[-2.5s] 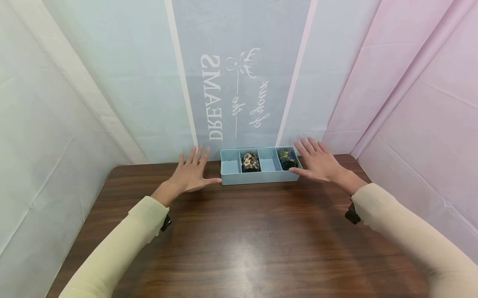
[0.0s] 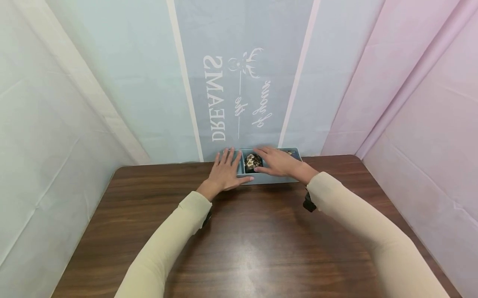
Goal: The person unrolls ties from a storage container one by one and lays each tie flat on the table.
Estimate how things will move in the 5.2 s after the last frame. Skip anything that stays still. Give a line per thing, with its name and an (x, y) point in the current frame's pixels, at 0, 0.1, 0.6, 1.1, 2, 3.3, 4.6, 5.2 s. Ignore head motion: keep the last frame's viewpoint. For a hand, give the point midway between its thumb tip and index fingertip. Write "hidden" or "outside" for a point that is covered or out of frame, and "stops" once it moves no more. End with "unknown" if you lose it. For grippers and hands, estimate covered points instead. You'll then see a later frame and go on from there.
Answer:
dark tie with cream floral pattern: (253, 162) (253, 162) (252, 163) (252, 162) (253, 162) (258, 156) (258, 186) (252, 196)
right hand: (258, 160) (257, 160) (253, 163) (253, 163) (254, 160) (261, 150) (259, 181) (254, 191)

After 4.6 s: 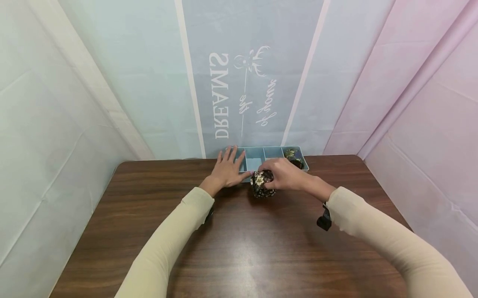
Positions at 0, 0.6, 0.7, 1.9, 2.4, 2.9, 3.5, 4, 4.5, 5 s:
dark tie with cream floral pattern: (262, 184) (256, 194) (255, 196) (251, 199) stops
right hand: (264, 179) (258, 189) (256, 190) (251, 199) stops

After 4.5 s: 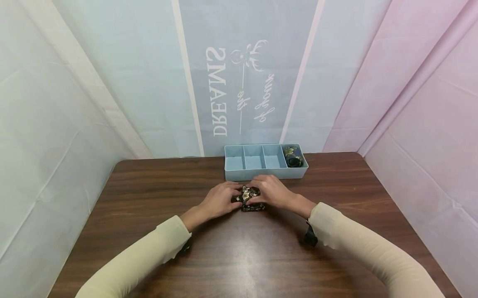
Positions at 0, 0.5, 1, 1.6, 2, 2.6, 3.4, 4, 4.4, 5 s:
right hand: (249, 197) (247, 196) (248, 199) (254, 198) (257, 200) (258, 196) (263, 196) (266, 197) (270, 195) (265, 195)

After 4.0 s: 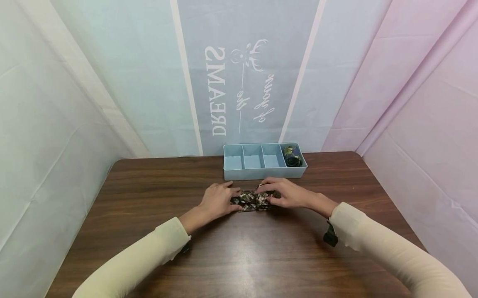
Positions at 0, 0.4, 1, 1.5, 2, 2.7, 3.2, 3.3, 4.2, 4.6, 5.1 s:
left hand: (245, 203) (243, 203) (252, 201) (257, 201) (256, 202) (253, 204) (251, 205) (249, 204) (240, 203) (237, 203) (233, 203)
right hand: (265, 197) (269, 196) (264, 195) (262, 195) (264, 195) (270, 194) (269, 196) (270, 194) (273, 195) (277, 193) (282, 193)

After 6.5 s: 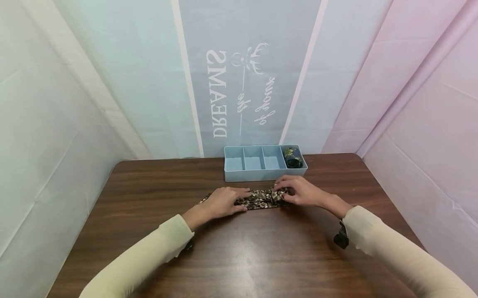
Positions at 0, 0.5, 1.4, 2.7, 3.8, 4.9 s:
dark tie with cream floral pattern: (255, 199) (257, 199) (254, 200) (247, 199) (242, 199) (238, 199)
left hand: (253, 203) (254, 205) (249, 206) (238, 206) (227, 205) (220, 206)

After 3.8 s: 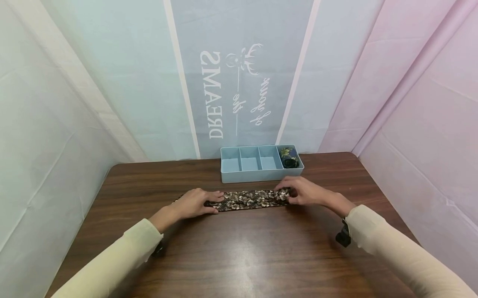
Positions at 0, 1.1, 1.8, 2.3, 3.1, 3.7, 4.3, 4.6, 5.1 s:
dark tie with cream floral pattern: (239, 200) (235, 200) (232, 200) (231, 200) (254, 199) (252, 200) (246, 200) (242, 199) (239, 200)
left hand: (224, 207) (217, 207) (211, 207) (215, 205) (249, 207) (248, 208) (240, 208) (237, 208) (233, 209)

